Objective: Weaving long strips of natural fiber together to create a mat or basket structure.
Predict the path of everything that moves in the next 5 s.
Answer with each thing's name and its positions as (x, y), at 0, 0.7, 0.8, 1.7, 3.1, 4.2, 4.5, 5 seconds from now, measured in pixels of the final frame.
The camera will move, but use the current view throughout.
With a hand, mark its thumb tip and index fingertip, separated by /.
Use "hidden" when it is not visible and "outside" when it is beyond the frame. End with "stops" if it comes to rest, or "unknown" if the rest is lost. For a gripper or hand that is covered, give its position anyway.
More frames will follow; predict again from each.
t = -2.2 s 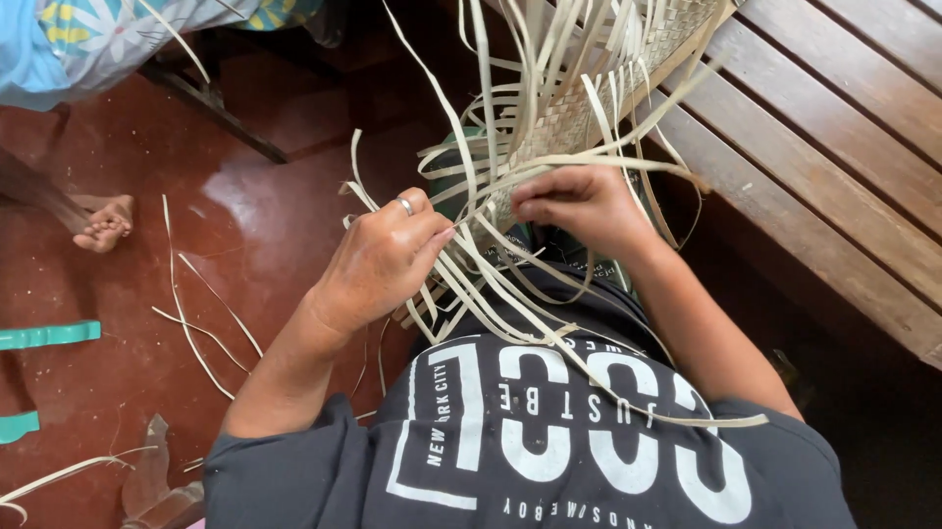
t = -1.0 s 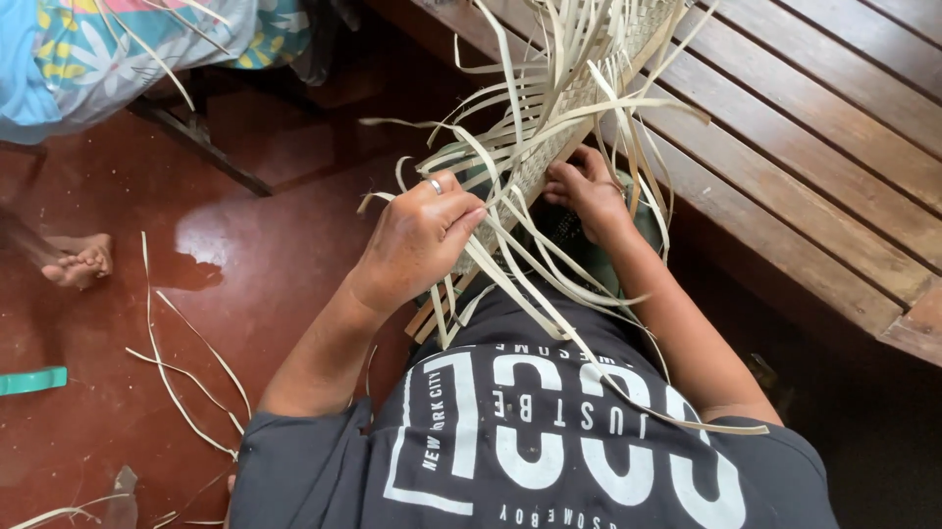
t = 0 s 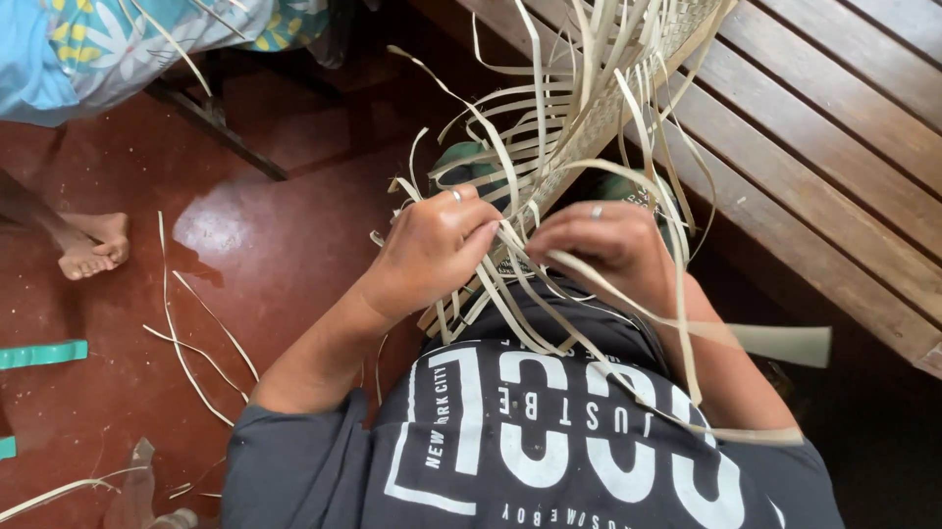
left hand: (495, 221)/(490, 230) (508, 227)/(508, 232) (486, 226)/(497, 225) (492, 207)/(493, 204) (484, 213)/(490, 213) (502, 207)/(490, 212) (501, 202)/(505, 202) (513, 204)/(508, 207)
right hand: (525, 260)/(528, 258) (491, 248)/(493, 250) (499, 249)/(499, 251) (506, 255)/(513, 256) (522, 247)/(538, 247) (567, 192)/(566, 181) (507, 206)/(518, 192) (520, 257)/(525, 250)

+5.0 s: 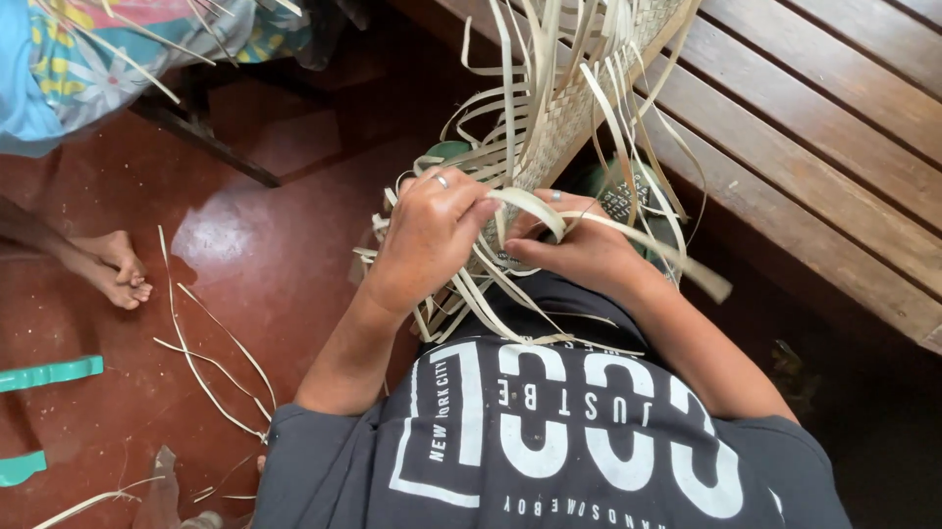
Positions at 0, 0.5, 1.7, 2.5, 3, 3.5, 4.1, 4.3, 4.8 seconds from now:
partly woven fiber mat with loose strips: (565, 121) (563, 122) (574, 108) (559, 112) (558, 113) (543, 121) (537, 115) (538, 116) (549, 120)
left hand: (496, 200)/(491, 204) (491, 197)/(481, 194) (495, 186)/(492, 185) (487, 177)/(475, 180) (504, 175)/(485, 173) (409, 118)/(420, 130) (418, 204)/(412, 203) (386, 214)/(376, 226) (446, 196)/(434, 195)
right hand: (507, 253)/(512, 245) (497, 234)/(500, 223) (500, 176)/(521, 177) (726, 260)/(596, 240) (513, 206)/(521, 205) (511, 204)/(520, 203) (460, 196)/(461, 181) (457, 188)/(460, 181) (470, 157)/(458, 139)

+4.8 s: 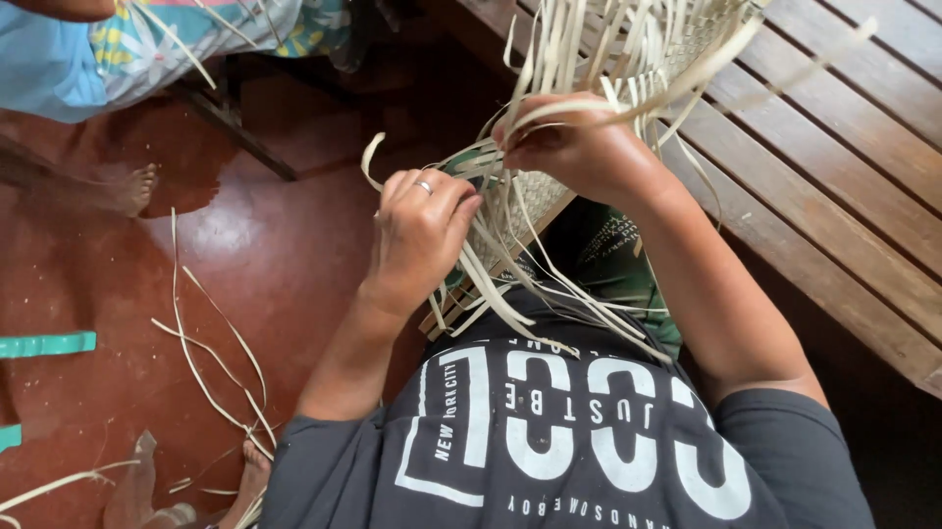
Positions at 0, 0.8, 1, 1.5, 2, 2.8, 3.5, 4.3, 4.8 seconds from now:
partly woven fiber mat with loose strips: (586, 135) (601, 122) (599, 121) (598, 119) (573, 138) (577, 122) (578, 128) (574, 133) (570, 137)
left hand: (479, 198)/(468, 196) (501, 222)/(509, 216) (522, 208)/(523, 201) (495, 227)/(496, 189) (491, 188)/(498, 174) (321, 187)/(336, 170) (474, 190)/(454, 174) (465, 185)/(457, 188) (468, 196)/(464, 204)
right hand: (506, 163)/(498, 145) (508, 164)/(513, 171) (507, 163)/(517, 166) (472, 171)/(468, 144) (581, 107)/(586, 100) (513, 148)/(524, 169) (486, 179)/(489, 170) (530, 189)/(522, 164) (535, 184)/(521, 198)

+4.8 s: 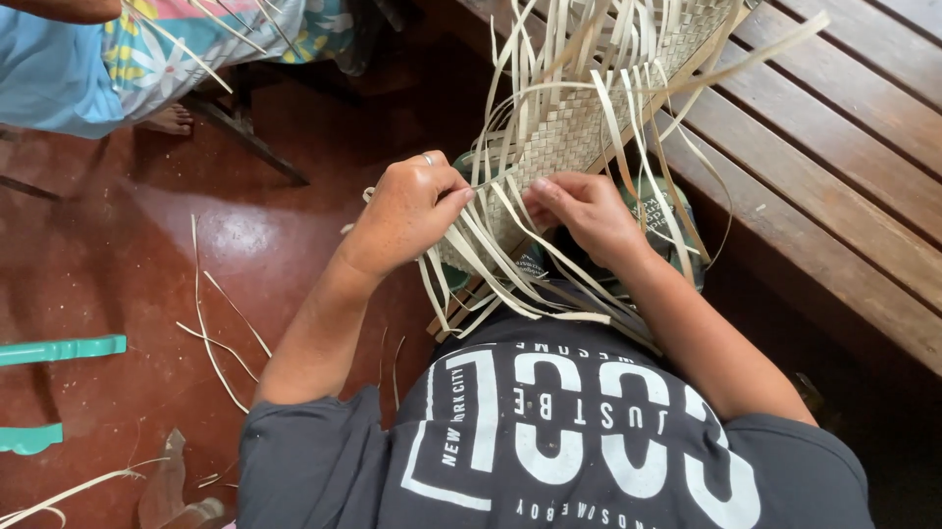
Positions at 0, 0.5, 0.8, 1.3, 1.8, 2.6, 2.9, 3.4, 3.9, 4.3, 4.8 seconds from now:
left hand: (469, 196)/(466, 204) (462, 201)/(465, 211) (473, 210)/(475, 220) (477, 218)/(465, 228) (474, 215)/(466, 221) (466, 210)/(460, 218) (462, 202)/(453, 214) (466, 201)/(457, 217) (457, 198)/(462, 206) (446, 189)/(457, 183) (469, 195)/(460, 195)
right hand: (537, 181)/(524, 196) (521, 185)/(519, 195) (499, 218)/(496, 236) (504, 198)/(506, 207) (510, 195)/(508, 204) (485, 196)/(484, 181) (526, 182)/(527, 178) (485, 193)/(485, 185) (488, 202)/(485, 197) (487, 210)/(485, 206) (501, 224)/(494, 218)

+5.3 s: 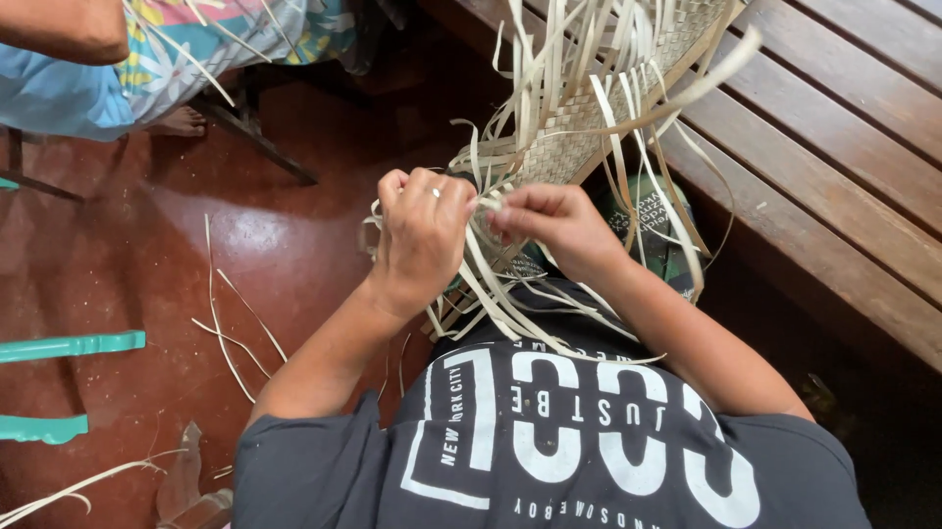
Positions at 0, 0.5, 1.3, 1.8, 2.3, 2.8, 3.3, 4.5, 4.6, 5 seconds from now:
left hand: (470, 197)/(471, 202) (480, 189)/(479, 182) (486, 201)/(485, 204) (487, 196)/(489, 202) (494, 192)/(490, 189) (500, 193)/(497, 192) (497, 183)/(491, 188) (507, 187)/(501, 191) (510, 188)/(510, 199) (521, 162)/(493, 183)
right hand: (495, 215)/(486, 219) (502, 196)/(501, 181) (505, 246)/(502, 239) (510, 198)/(505, 197) (502, 185)/(511, 170) (507, 228)/(514, 230) (507, 217)/(511, 212) (553, 260)/(558, 251) (814, 241)/(618, 235) (483, 269)/(462, 286)

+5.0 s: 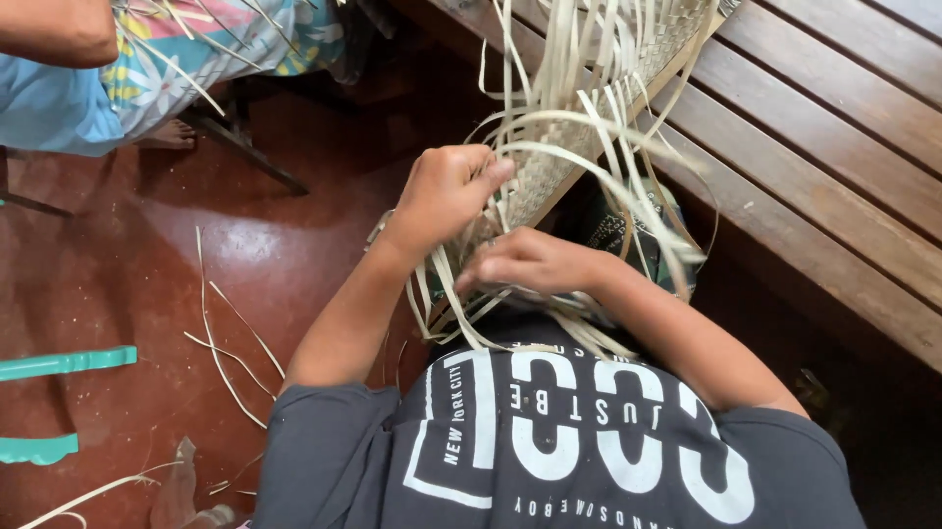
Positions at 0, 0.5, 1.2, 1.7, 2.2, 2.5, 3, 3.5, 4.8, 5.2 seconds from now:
left hand: (510, 166)/(483, 187) (463, 159)/(465, 175) (438, 207)/(432, 211) (457, 200)/(451, 178) (503, 195)/(460, 207) (472, 183)/(461, 195) (437, 138)/(420, 156) (461, 210)/(478, 207) (447, 182)/(447, 180) (467, 198)/(464, 203)
right hand: (476, 272)/(456, 290) (514, 181)/(514, 172) (457, 207)/(459, 195) (461, 176)/(458, 167) (506, 163)/(520, 170) (493, 160)/(491, 162) (468, 132)/(472, 131) (496, 120)/(503, 48) (498, 123)/(483, 124) (550, 234)/(562, 239)

